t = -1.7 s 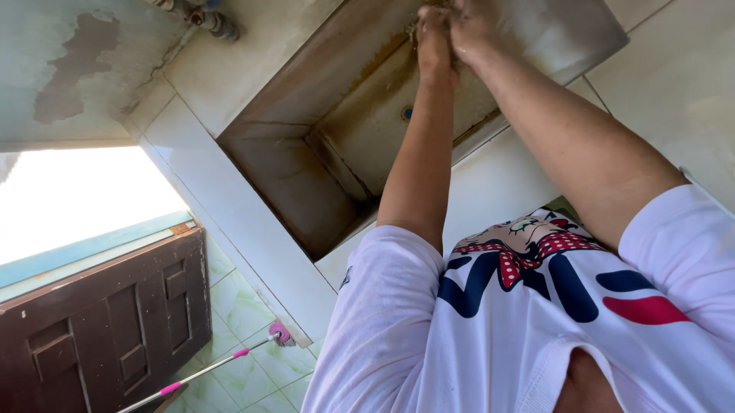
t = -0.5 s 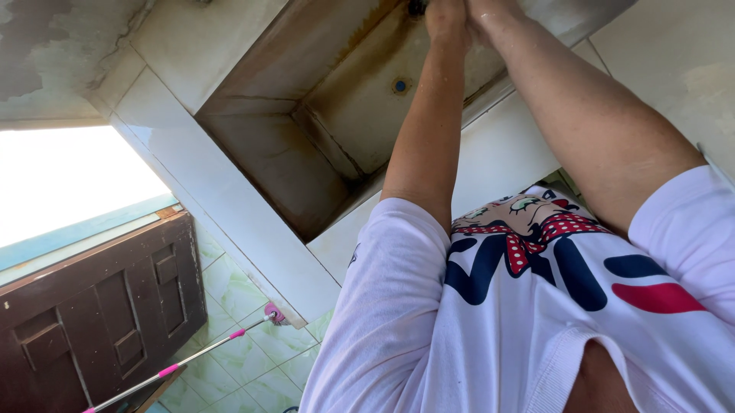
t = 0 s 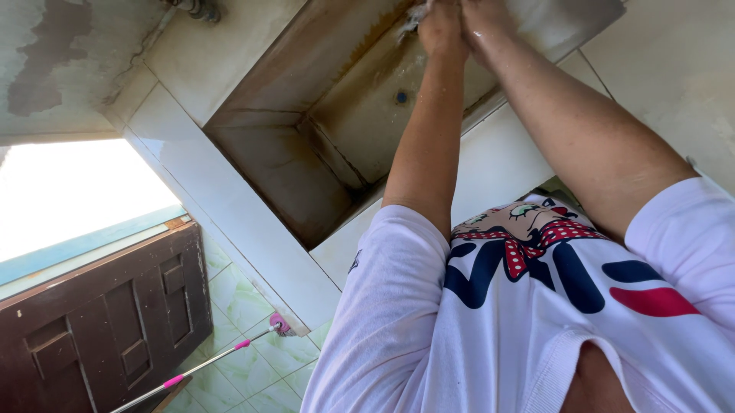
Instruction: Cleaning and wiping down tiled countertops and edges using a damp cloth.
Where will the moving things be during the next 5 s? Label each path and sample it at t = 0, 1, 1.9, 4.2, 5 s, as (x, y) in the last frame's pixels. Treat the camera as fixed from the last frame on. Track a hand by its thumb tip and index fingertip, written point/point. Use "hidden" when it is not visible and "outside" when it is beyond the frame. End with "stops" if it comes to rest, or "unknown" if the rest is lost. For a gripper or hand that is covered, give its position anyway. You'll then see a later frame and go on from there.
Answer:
pale yellow cleaning cloth: (416, 18) (452, 13) hidden (702, 120) outside
left hand: (431, 2)/(440, 10) outside (429, 16)/(450, 19) (701, 37)/outside outside
right hand: outside outside (456, 1)/(450, 13) (731, 95)/outside outside

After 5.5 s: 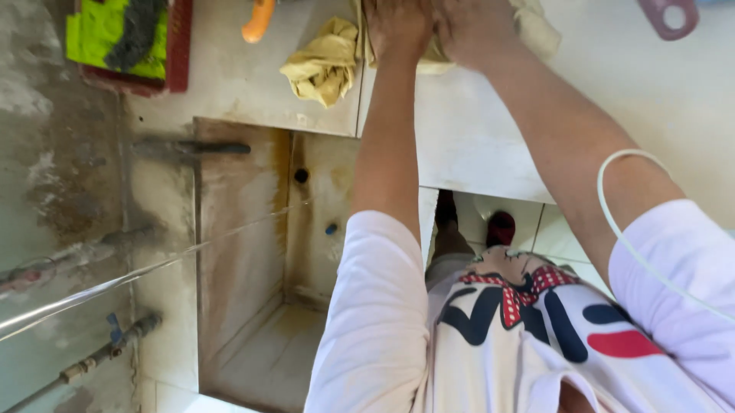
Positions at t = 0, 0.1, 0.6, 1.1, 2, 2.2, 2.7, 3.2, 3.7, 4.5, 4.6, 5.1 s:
pale yellow cleaning cloth: (442, 29) (446, 39) (479, 107) (571, 218) outside outside outside (519, 177) (645, 134) (659, 76) (646, 109) (654, 272)
left hand: (429, 13)/(413, 5) (433, 15)/outside (473, 144)/(468, 134) (549, 216)/(544, 214) outside outside (546, 42)/(551, 21) (544, 226)/(529, 225) (608, 147)/(624, 114) (617, 115)/(641, 97) (604, 146)/(629, 128) (638, 264)/(638, 252)
right hand: (442, 21)/(441, 13) (447, 40)/(443, 0) (502, 150)/(511, 148) (613, 230)/(626, 224) outside outside (571, 57)/(574, 34) (562, 227)/(555, 215) (662, 163)/outside (658, 125)/(670, 98) (648, 156)/(658, 131) (674, 276)/(676, 271)

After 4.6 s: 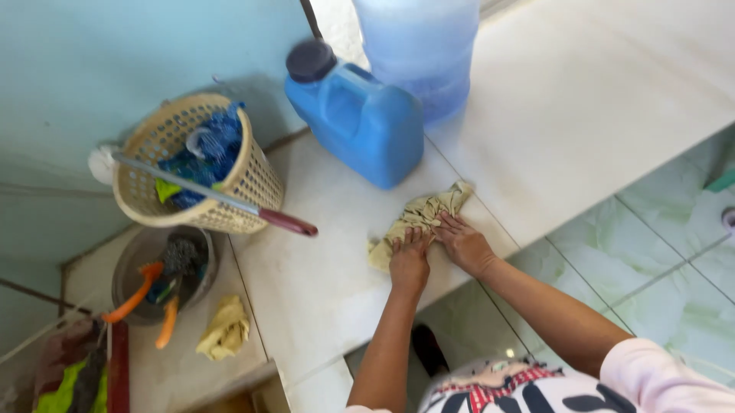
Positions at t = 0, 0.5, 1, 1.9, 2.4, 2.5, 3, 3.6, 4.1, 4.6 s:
pale yellow cleaning cloth: (421, 219) (487, 285) (486, 212) (473, 133) (516, 193) (518, 201) (489, 175) (461, 136) (545, 183) (517, 126)
left hand: (424, 245)/(427, 230) (471, 288)/(467, 282) (471, 233)/(462, 212) (460, 157)/(469, 139) (494, 235)/(506, 211) (500, 242)/(511, 220) (499, 196)/(481, 180) (451, 157)/(455, 136) (537, 219)/(537, 196) (525, 143)/(512, 127)
right hand: (443, 235)/(436, 223) (497, 280)/(499, 277) (499, 205)/(500, 185) (478, 141)/(472, 126) (534, 208)/(524, 192) (541, 217)/(529, 200) (499, 194)/(488, 170) (478, 136)/(471, 135) (571, 197)/(558, 183) (528, 140)/(521, 120)

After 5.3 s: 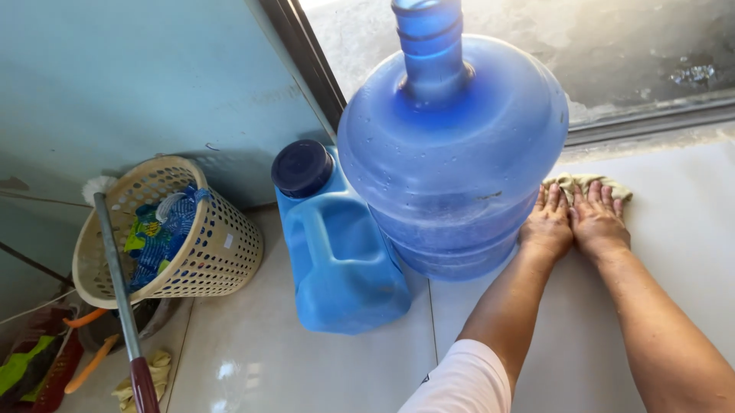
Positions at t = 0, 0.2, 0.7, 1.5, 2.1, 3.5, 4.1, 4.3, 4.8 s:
pale yellow cleaning cloth: (577, 188) (586, 198) (586, 306) (603, 345) (591, 315) (464, 296) (407, 406) outside outside
left hand: (570, 211)/(562, 188) (576, 221)/(567, 196) (559, 341)/(568, 313) (579, 390)/(590, 352) (558, 349)/(580, 328) (434, 313)/(440, 291) outside/(387, 408) outside outside/(365, 410)
right hand: (570, 209)/(576, 185) (577, 220)/(584, 197) (606, 345)/(594, 308) (607, 372)/(614, 335) (600, 343)/(595, 314) (442, 311)/(449, 282) outside/(406, 411) outside outside/(393, 409)

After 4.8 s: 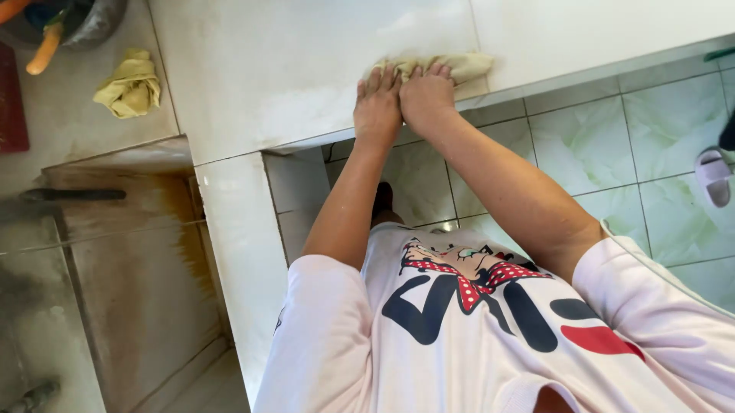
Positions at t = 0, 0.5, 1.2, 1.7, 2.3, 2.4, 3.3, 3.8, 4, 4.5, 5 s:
pale yellow cleaning cloth: (431, 70) outside (382, 108) (319, 75) (342, 84) (341, 77) outside outside (325, 33) (365, 112) (343, 49)
left hand: (396, 101)/(398, 72) (386, 17)/outside (331, 126)/(350, 115) (233, 80)/(250, 53) (343, 110)/(313, 88) (343, 101)/(315, 78) outside (309, 6)/outside (331, 58)/(328, 43) (345, 104)/(333, 111) (320, 88)/(314, 63)
right hand: (411, 94)/(422, 70) (408, 2)/outside (398, 126)/(389, 113) (386, 50)/(359, 22) (358, 108)/(362, 72) (356, 96)/(360, 60) outside outside (360, 56)/(354, 45) (386, 98)/(380, 93) (339, 86)/(325, 65)

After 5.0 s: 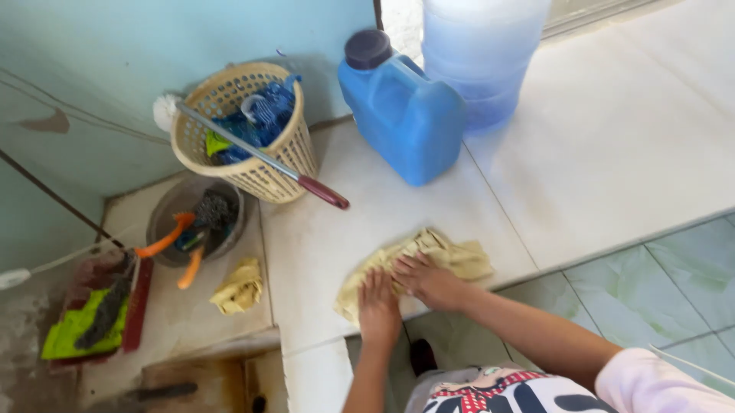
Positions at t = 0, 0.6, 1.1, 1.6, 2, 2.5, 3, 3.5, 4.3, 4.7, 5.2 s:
pale yellow cleaning cloth: (411, 262) (387, 197) (395, 234) (424, 328) (405, 316) (327, 285) (353, 291) (320, 235) (303, 233) (338, 292) (397, 324)
left hand: (393, 292)/(387, 273) (373, 209)/(369, 191) (390, 258)/(391, 251) (407, 327)/(404, 323) (362, 321)/(361, 311) (263, 305)/(271, 299) (365, 319)/(334, 304) (310, 241)/(298, 228) (313, 239)/(310, 228) (358, 306)/(354, 293) (378, 326)/(377, 315)
right hand: (410, 291)/(397, 274) (377, 215)/(372, 193) (407, 254)/(400, 250) (438, 317)/(431, 316) (407, 293)/(402, 291) (398, 239)/(394, 240) (371, 298)/(370, 267) (321, 229)/(321, 211) (335, 238)/(320, 228) (379, 295)/(361, 290) (416, 312)/(399, 300)

